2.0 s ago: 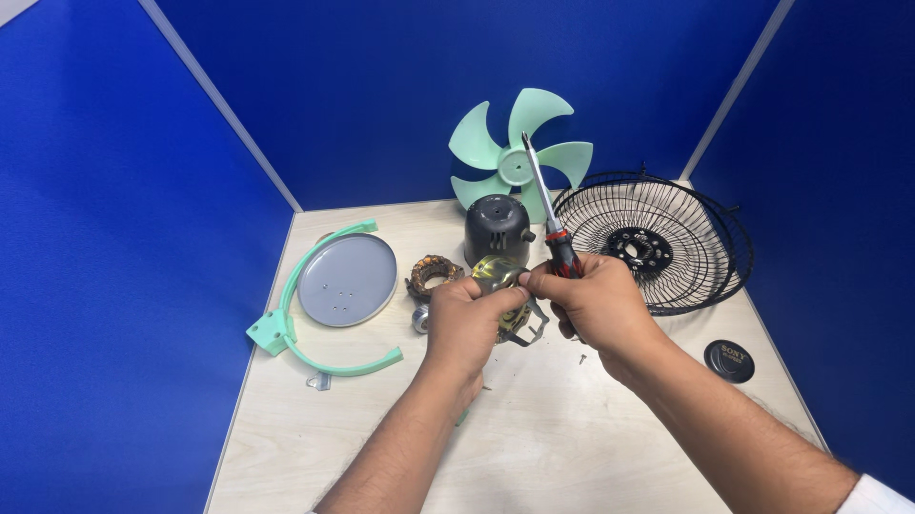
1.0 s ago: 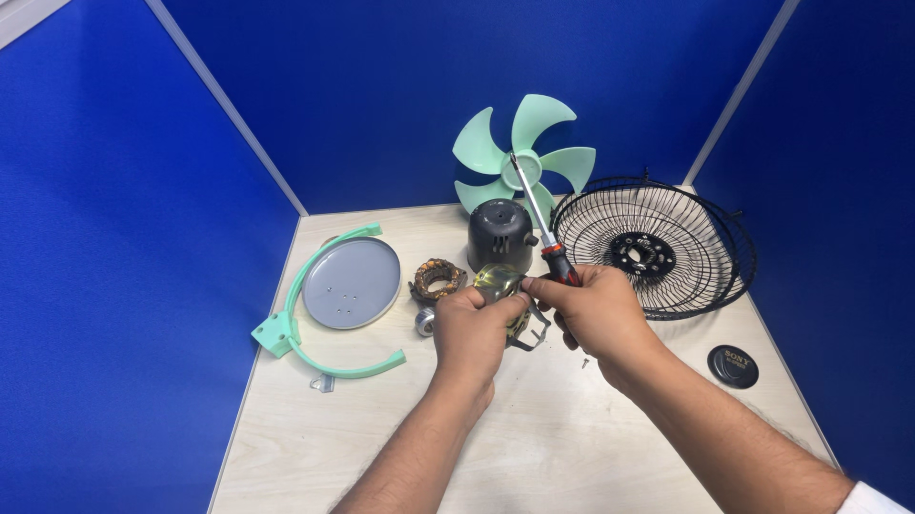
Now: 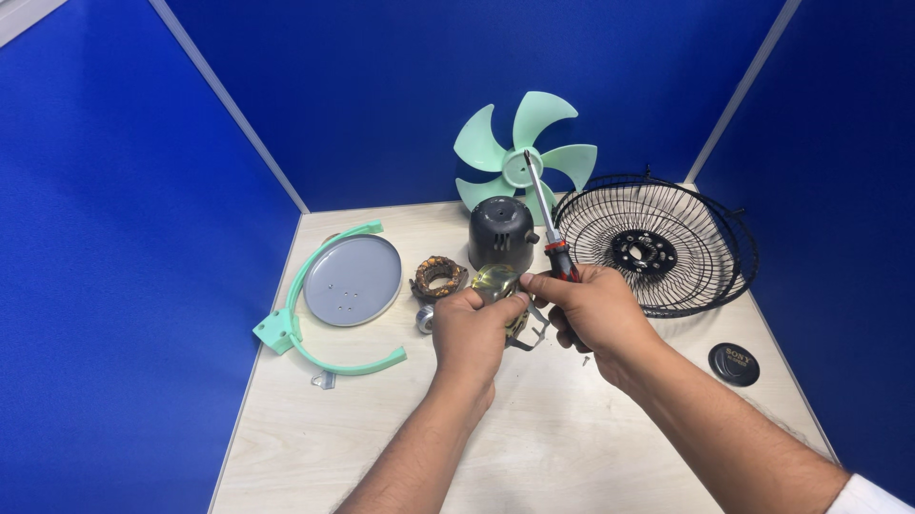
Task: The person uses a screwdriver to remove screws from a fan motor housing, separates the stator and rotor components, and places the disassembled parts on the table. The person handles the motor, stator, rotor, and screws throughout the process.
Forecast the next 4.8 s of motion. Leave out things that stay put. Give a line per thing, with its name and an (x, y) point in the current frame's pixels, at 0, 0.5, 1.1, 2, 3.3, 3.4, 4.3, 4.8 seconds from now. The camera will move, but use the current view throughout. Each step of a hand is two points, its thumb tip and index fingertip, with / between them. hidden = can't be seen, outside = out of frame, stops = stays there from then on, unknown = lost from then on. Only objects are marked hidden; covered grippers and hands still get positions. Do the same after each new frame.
left hand: (523, 297)/(524, 305) (526, 300)/(526, 305) (529, 305)/(526, 310) (528, 303)/(528, 305) (521, 287)/(510, 316) (521, 290)/(507, 320) (520, 295)/(519, 306) (524, 299)/(518, 315)

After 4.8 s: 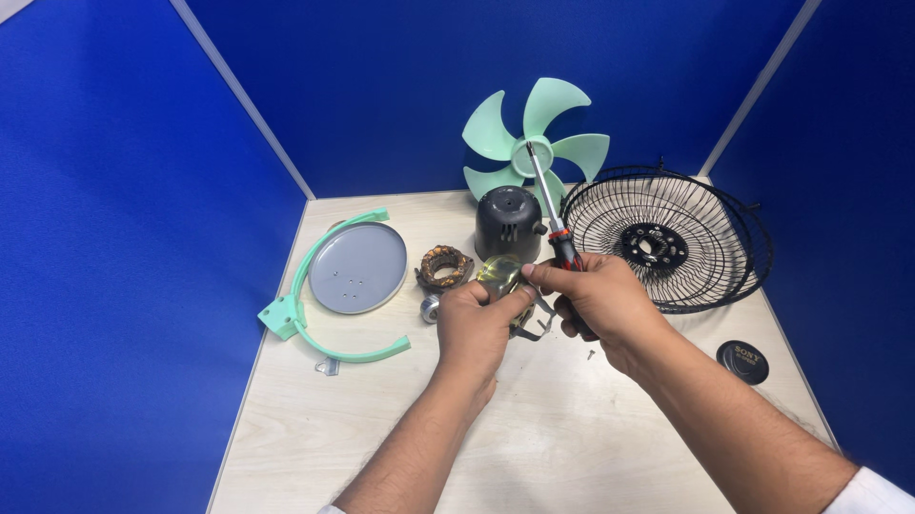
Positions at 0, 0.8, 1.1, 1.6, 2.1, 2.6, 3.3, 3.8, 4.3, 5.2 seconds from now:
red and black screwdriver: (559, 237) (557, 240) (548, 244) (585, 291) (591, 333) (571, 269) (578, 280) (569, 285) (543, 298) (539, 286)
brass motor end cover: (503, 283) (504, 288) (504, 291) (483, 303) (492, 297) (510, 291) (500, 267) (459, 269) (446, 260) (442, 260)
bent metal bracket: (542, 317) (541, 320) (542, 324) (507, 300) (510, 281) (524, 265) (522, 252) (483, 248) (455, 255) (454, 259)
left hand: (531, 290)/(526, 305) (529, 294)/(527, 306) (531, 296)/(528, 307) (481, 281)/(480, 277) (478, 288)/(489, 273) (479, 259)/(493, 271) (493, 265)/(489, 264) (439, 250)/(452, 249) (402, 240)/(419, 243) (407, 231)/(418, 233)
right hand: (529, 271)/(552, 287) (529, 277)/(550, 292) (527, 282)/(546, 293) (567, 327)/(580, 332) (585, 359)/(610, 362) (544, 273)/(547, 294) (544, 284)/(549, 302) (585, 339)/(585, 300) (569, 352)/(558, 303) (563, 316)/(558, 283)

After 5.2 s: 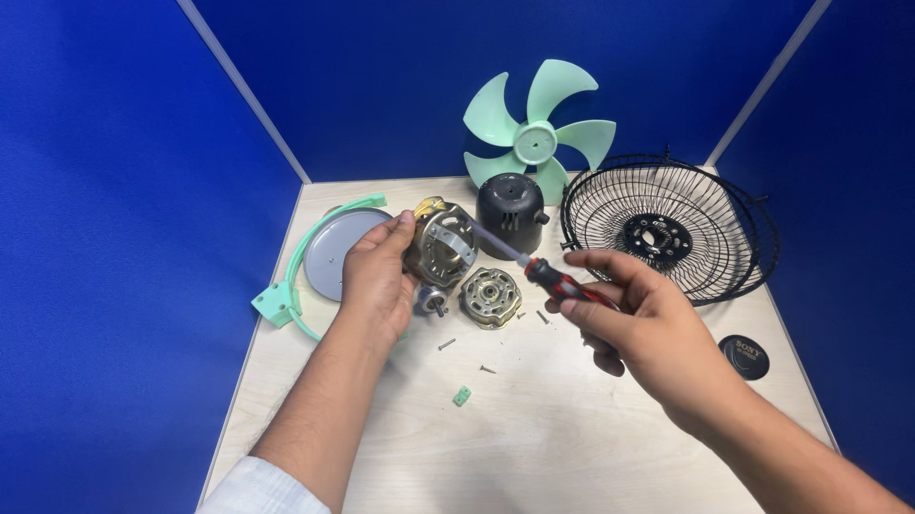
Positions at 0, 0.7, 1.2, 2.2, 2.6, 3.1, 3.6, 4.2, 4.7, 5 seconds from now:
red and black screwdriver: (540, 271) (588, 256) (542, 296) (541, 271) (542, 270) (547, 267) (544, 262) (537, 269) (542, 269) (545, 290)
brass motor end cover: (440, 243) (500, 236) (445, 247) (452, 247) (454, 245) (452, 237) (451, 237) (447, 241) (450, 243) (461, 261)
bent metal bracket: (453, 243) (456, 246) (457, 248) (473, 254) (479, 254) (478, 253) (477, 247) hidden hidden hidden
left hand: (405, 213)/(417, 214) (531, 290)/(538, 267) (410, 221)/(421, 221) (423, 220)/(433, 220) (430, 218)/(438, 216) (454, 244)/(443, 206) (489, 261)/(447, 194) (486, 262)/(449, 200) (485, 265)/(456, 207) (496, 279)/(466, 225)
right hand: (564, 303)/(560, 269) (592, 271)/(578, 280) (561, 325)/(551, 306) (566, 305)/(568, 275) (572, 297)/(576, 265) (590, 281)/(576, 265) (582, 274)/(571, 266) (557, 290)/(559, 249) (570, 306)/(573, 275) (589, 274)/(571, 296)

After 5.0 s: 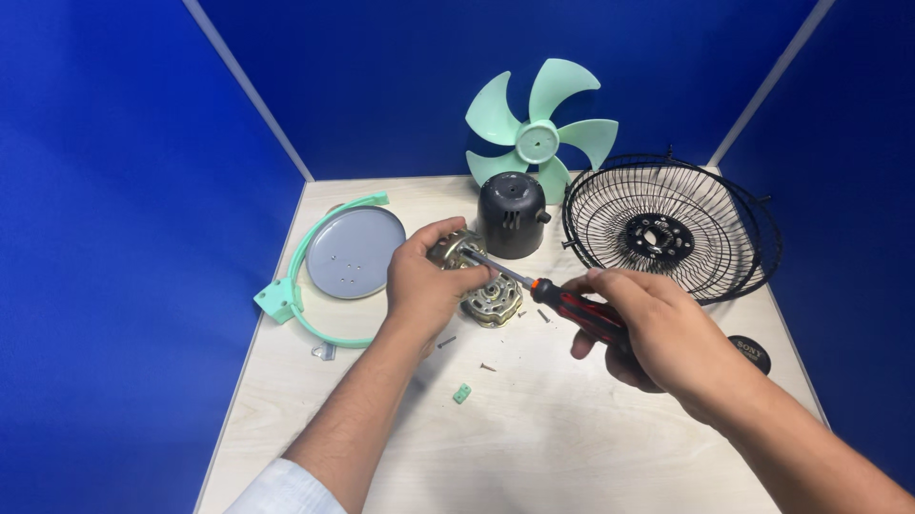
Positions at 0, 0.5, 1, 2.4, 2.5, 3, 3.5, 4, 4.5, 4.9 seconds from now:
red and black screwdriver: (542, 290) (549, 300) (537, 289) (426, 287) (409, 287) (396, 286) (390, 279) (393, 286) (392, 279) (424, 281)
brass motor end cover: (459, 258) (467, 270) (447, 260) (400, 255) (395, 254) (384, 257) (376, 254) (383, 263) (387, 263) (395, 263)
bent metal bracket: hidden hidden hidden (422, 277) (420, 276) (409, 280) (395, 274) (405, 284) (409, 282) hidden
left hand: (494, 277)/(465, 223) (499, 285)/(471, 236) (485, 279)/(452, 222) (414, 271)/(394, 213) (408, 271)/(393, 212) (399, 271)/(386, 216) (385, 266)/(374, 213) (398, 272)/(386, 224) (402, 269)/(394, 227) (408, 272)/(401, 229)
right hand: (587, 275)/(567, 296) (587, 305)/(585, 282) (604, 277)/(570, 299) (441, 317)/(468, 259) (429, 336)/(440, 269) (409, 322)/(436, 256) (395, 296)/(437, 260) (394, 299)/(444, 242) (414, 319)/(427, 239) (441, 288)/(481, 254)

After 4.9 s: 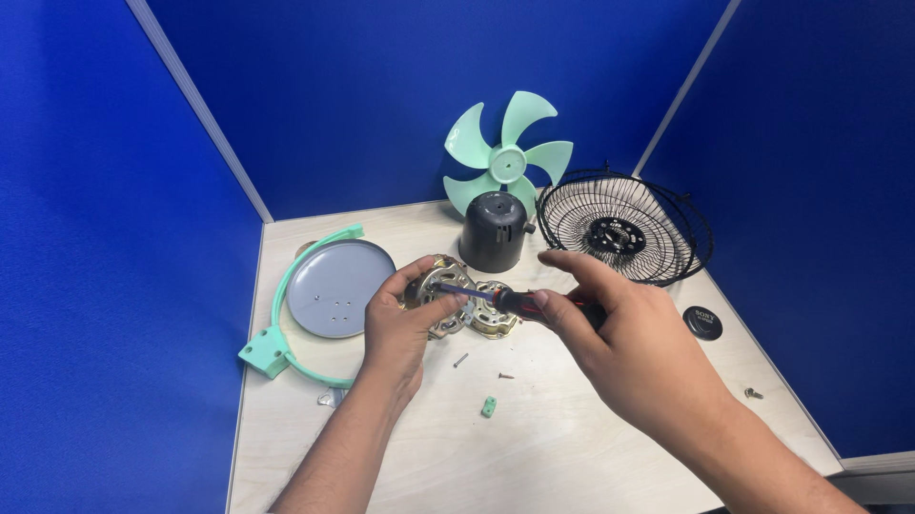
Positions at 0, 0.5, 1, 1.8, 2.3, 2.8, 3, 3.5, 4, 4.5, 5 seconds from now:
red and black screwdriver: (508, 301) (502, 302) (503, 302) (506, 304) (506, 301) (501, 297) (500, 298) (510, 300) (517, 315) (519, 317) (521, 323)
left hand: (461, 300)/(438, 262) (458, 299)/(436, 263) (459, 301)/(435, 263) (461, 301)/(437, 265) (461, 301)/(437, 265) (452, 286)/(424, 245) (452, 287)/(426, 247) (459, 291)/(433, 251) (467, 294)/(438, 248) (467, 302)/(437, 255) (469, 307)/(444, 262)
right hand: (536, 303)/(550, 268) (511, 311)/(534, 235) (530, 330)/(530, 247) (518, 327)/(541, 241) (537, 321)/(552, 250) (534, 311)/(549, 275) (526, 326)/(531, 253) (546, 305)/(550, 290) (532, 336)/(547, 322) (531, 342)/(533, 316) (539, 342)/(540, 323)

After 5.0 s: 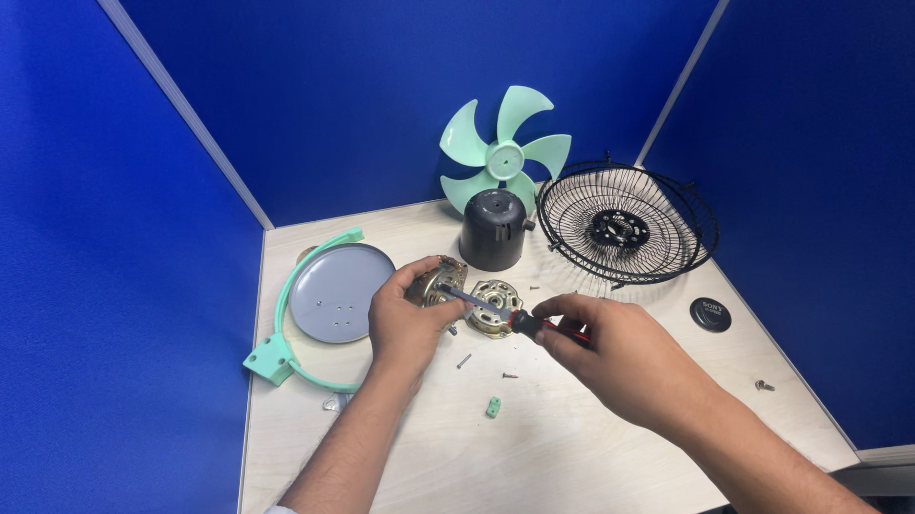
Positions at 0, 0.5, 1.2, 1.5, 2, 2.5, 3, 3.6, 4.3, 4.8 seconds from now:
red and black screwdriver: (519, 321) (524, 324) (541, 314) (522, 285) (497, 294) (492, 302) (498, 294) (533, 286) (599, 316) (585, 336)
brass motor end cover: (439, 286) (441, 288) (438, 286) (476, 308) (474, 322) (473, 323) (463, 321) (463, 328) (428, 362) (460, 389)
bent metal bracket: hidden hidden (447, 287) (483, 312) hidden hidden hidden (521, 338) (565, 365) (566, 376)
left hand: (468, 306)/(441, 262) (473, 308)/(444, 263) (469, 303)/(436, 265) (505, 330)/(471, 286) (508, 343)/(476, 298) (507, 340)/(477, 302) (482, 328)/(475, 300) (465, 318)/(449, 295) (402, 363)/(400, 348) (451, 383)/(436, 365)
right hand: (537, 341)/(539, 321) (535, 320)/(538, 327) (550, 353)/(560, 336) (493, 317)/(510, 322) (486, 322)/(496, 320) (493, 326)/(496, 319) (491, 325)/(495, 310) (515, 312)/(520, 312) (574, 325)/(573, 335) (565, 349)/(561, 356)

